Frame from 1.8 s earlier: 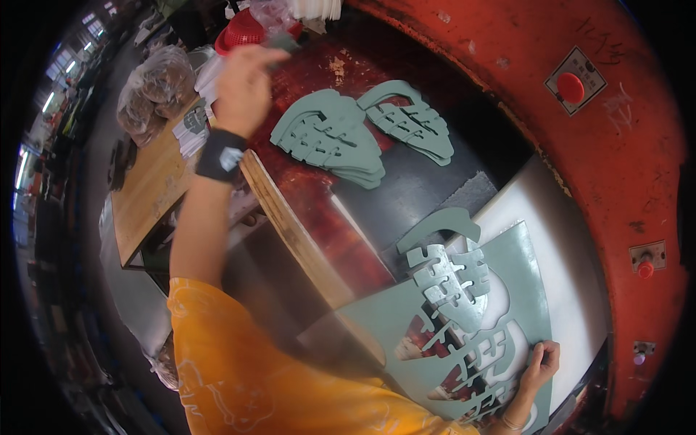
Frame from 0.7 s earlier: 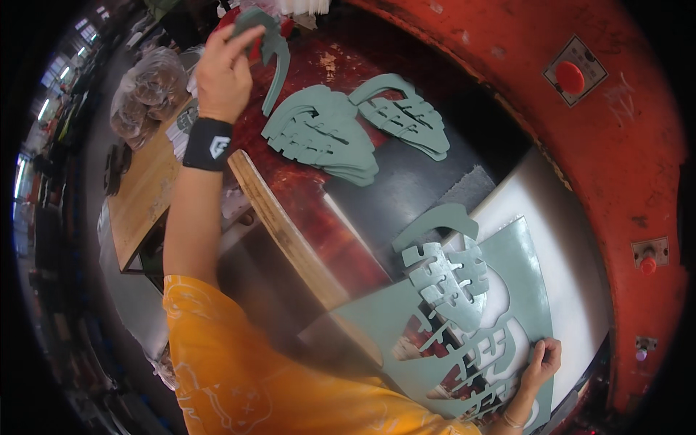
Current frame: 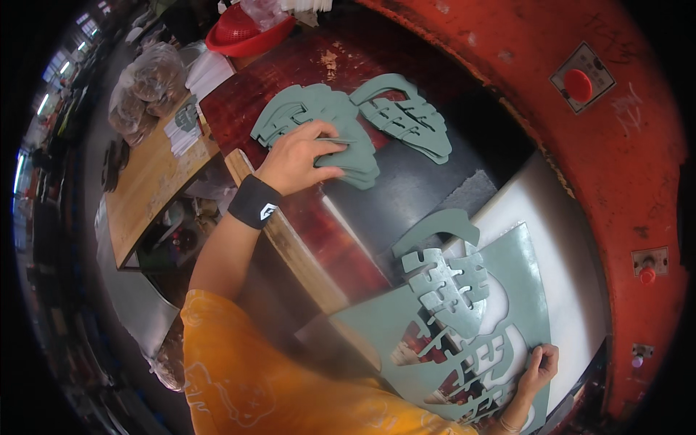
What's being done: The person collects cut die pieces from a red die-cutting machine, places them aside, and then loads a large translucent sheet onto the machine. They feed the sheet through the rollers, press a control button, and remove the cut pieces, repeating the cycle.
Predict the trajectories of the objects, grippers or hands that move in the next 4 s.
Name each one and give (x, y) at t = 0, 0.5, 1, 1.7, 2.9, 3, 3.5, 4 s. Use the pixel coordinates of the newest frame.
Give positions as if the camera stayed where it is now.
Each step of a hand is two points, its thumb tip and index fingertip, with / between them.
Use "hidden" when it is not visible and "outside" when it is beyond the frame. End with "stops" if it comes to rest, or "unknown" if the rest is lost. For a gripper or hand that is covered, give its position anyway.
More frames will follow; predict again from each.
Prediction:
green sheet with cut-out holes: (461, 340) (460, 338) (461, 337) (463, 338) (483, 327) stops
stack of green cut shoe pieces: (310, 125) (320, 123) (313, 82) (311, 119) (420, 329) (424, 307) (306, 76) (333, 102)
green slotted cut piece: hidden hidden hidden hidden (449, 347) (451, 321) (537, 280) (617, 199)
left hand: (335, 167)/(340, 143) (331, 154)/(336, 140) (294, 86)/(302, 63) (337, 164)/(342, 142) (404, 354)/(415, 336) (404, 333)/(415, 309) (320, 122)/(340, 112) (315, 112)/(330, 92)
right hand: (539, 348)/(537, 354) (539, 348)/(536, 354) (539, 347)/(536, 354) (538, 347)/(537, 352) (441, 345)/(465, 327) (447, 326)/(469, 311) (560, 309)/(574, 305) (636, 261)/(644, 259)

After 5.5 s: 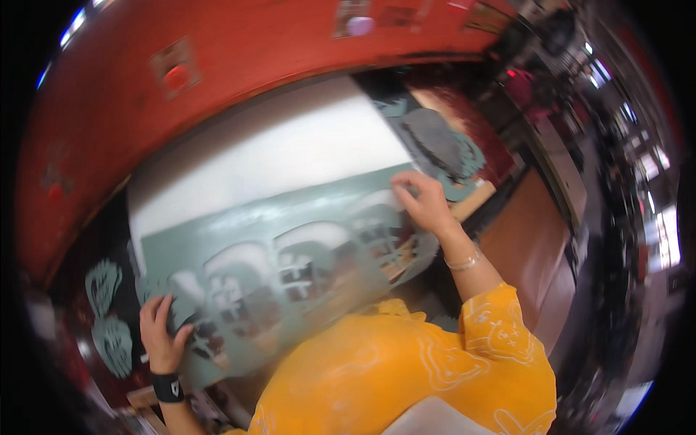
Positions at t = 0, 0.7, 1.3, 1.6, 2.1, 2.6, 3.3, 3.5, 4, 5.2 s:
green sheet with cut-out holes: (288, 272) (365, 228) stops
stack of green cut shoe pieces: (113, 343) (93, 294) (292, 178) (291, 176) (291, 177) (285, 175) (308, 167) (295, 160) (302, 188) (300, 192)
green lattice offcuts: (468, 154) (460, 150) (453, 139) (453, 136) (456, 132) (536, 116) hidden hidden hidden hidden
bunch of green scrap pieces: hidden (480, 176) (480, 176) (480, 176) (480, 176) (480, 176) (480, 176) (480, 176) (480, 176) (447, 150)
flat grey pad: (433, 141) (433, 141) (433, 141) (433, 141) (433, 141) (433, 141) (433, 141) (433, 141) (445, 133) (405, 108)
left hand: (186, 333)/(168, 297) (96, 309)/(91, 308) (290, 199)/(298, 181) (291, 200)/(298, 182) (297, 198)/(303, 181) (292, 197)/(299, 179) (303, 174)/(292, 160) (289, 164)/(285, 149) (308, 211)/(314, 194) (315, 224)/(322, 205)
right hand: (403, 186)/(400, 178) (456, 145)/(466, 155) (446, 146)/(446, 137) (446, 145)/(444, 140) (451, 149)/(454, 142) (556, 120)/(555, 118) (492, 378)/(478, 387) (437, 361)/(431, 362) (459, 170)/(471, 153) (451, 133)/(463, 128)

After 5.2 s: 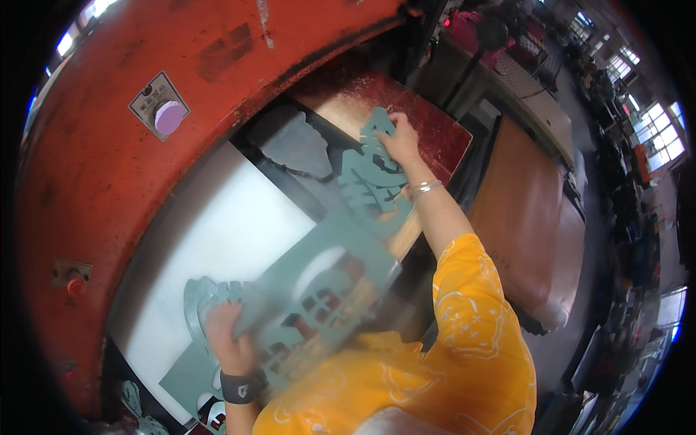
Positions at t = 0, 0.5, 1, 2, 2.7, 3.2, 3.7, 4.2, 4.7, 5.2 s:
green sheet with cut-out holes: (299, 310) (299, 310) (299, 310) (299, 310) (286, 326) (272, 332) (369, 360) (539, 386) (495, 370) (459, 405)
stack of green cut shoe pieces: (215, 302) (218, 301) (220, 300) (215, 291) (379, 76) (380, 137) (380, 137) hidden hidden hidden
bunch of green scrap pieces: (373, 163) (391, 151) (362, 197) hidden hidden hidden hidden hidden hidden hidden
left hand: (241, 327)/(239, 307) (240, 333)/(239, 308) (245, 321)/(242, 304) (219, 306)/(216, 287) (176, 373)/(161, 364) (162, 386)/(159, 389) (165, 367)/(157, 367) (600, 308)/(600, 307) (486, 298)/(483, 294) (418, 396)/(417, 393)
right hand: (377, 134)/(391, 120) (396, 120)/(385, 115) (360, 168)/(365, 161) (277, 326)/(270, 289) (395, 81)/(393, 71) (375, 246)/(377, 227) (450, 355)/(446, 351) unknown

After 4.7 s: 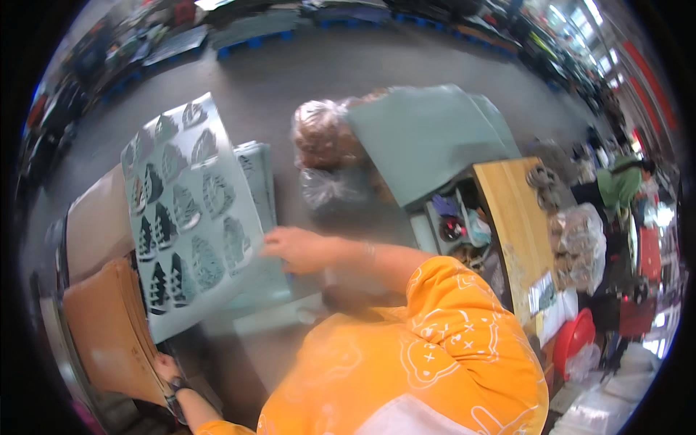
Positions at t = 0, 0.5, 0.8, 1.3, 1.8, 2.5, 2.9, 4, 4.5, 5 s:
green sheet with cut-out holes: (190, 212) (255, 180) (255, 180) (255, 180) (255, 180) (255, 180) hidden hidden hidden hidden
large uncut green sheet: (419, 141) (419, 141) (419, 141) (419, 141) (420, 147) (442, 139) (456, 136) (446, 133) (444, 140) (447, 126)
left hand: (163, 353)/(164, 355) (276, 265)/(275, 265) (359, 147)/(357, 145) (361, 179)/(356, 190) (374, 180)/(368, 179) (425, 138)/(425, 129) (444, 131)/(445, 122) (462, 126)/(458, 122) (474, 129)/(463, 133) (470, 124)/(461, 126)
right hand: (286, 264)/(268, 253) (453, 173)/(451, 169) (485, 159)/(483, 158) (458, 168)/(454, 169) (431, 193)/(426, 209) (495, 149)/(497, 152) (494, 151)/(503, 155) (472, 135)/(470, 136) (483, 127)/(482, 130) (489, 138)/(496, 138)

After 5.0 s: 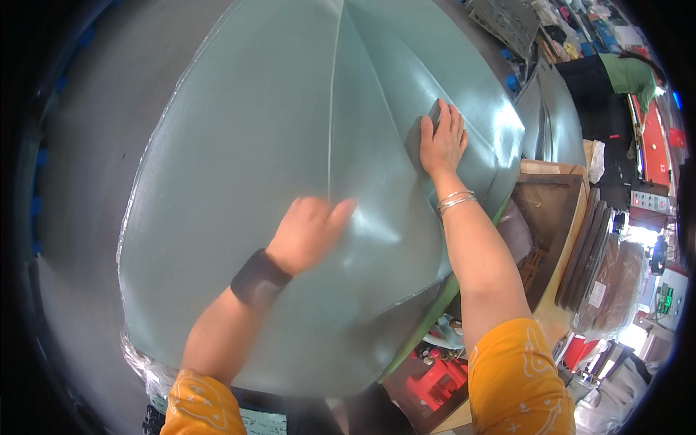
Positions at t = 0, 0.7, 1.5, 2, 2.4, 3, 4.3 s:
large uncut green sheet: (283, 217) (298, 196) (310, 192) (309, 200) (317, 197) (291, 190) (285, 277)
left hand: (352, 207)/(326, 228) (286, 22)/outside (294, 52)/(310, 47) (270, 89)/(287, 77) (305, 29)/outside (247, 30)/(213, 30) (274, 290)/(272, 315)
right hand: (424, 119)/(443, 101) (407, 128)/(431, 108) (407, 128)/(427, 110) (411, 125)/(433, 109) (410, 128)/(430, 110) (408, 126)/(429, 109) (487, 186)/(494, 181)

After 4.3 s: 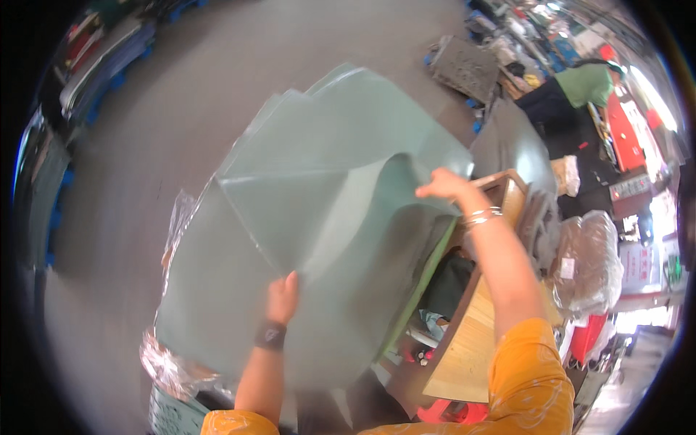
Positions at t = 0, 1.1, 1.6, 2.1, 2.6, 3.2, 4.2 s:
large uncut green sheet: (299, 272) (291, 276) (280, 292) (279, 300) (243, 312) (244, 309) (233, 347)
left hand: (293, 274)/(289, 296) (267, 298)/(257, 317) (235, 327)/(238, 321) (244, 346)/(241, 355) (300, 354)/(302, 350) (319, 347)/(319, 353) (277, 423)/(268, 401)
right hand: (421, 192)/(432, 191) (395, 263)/(399, 263) (361, 323)/(364, 323) (350, 344)/(355, 344) (343, 361)/(349, 357) (384, 306)/(391, 307) (386, 370)/(375, 352)

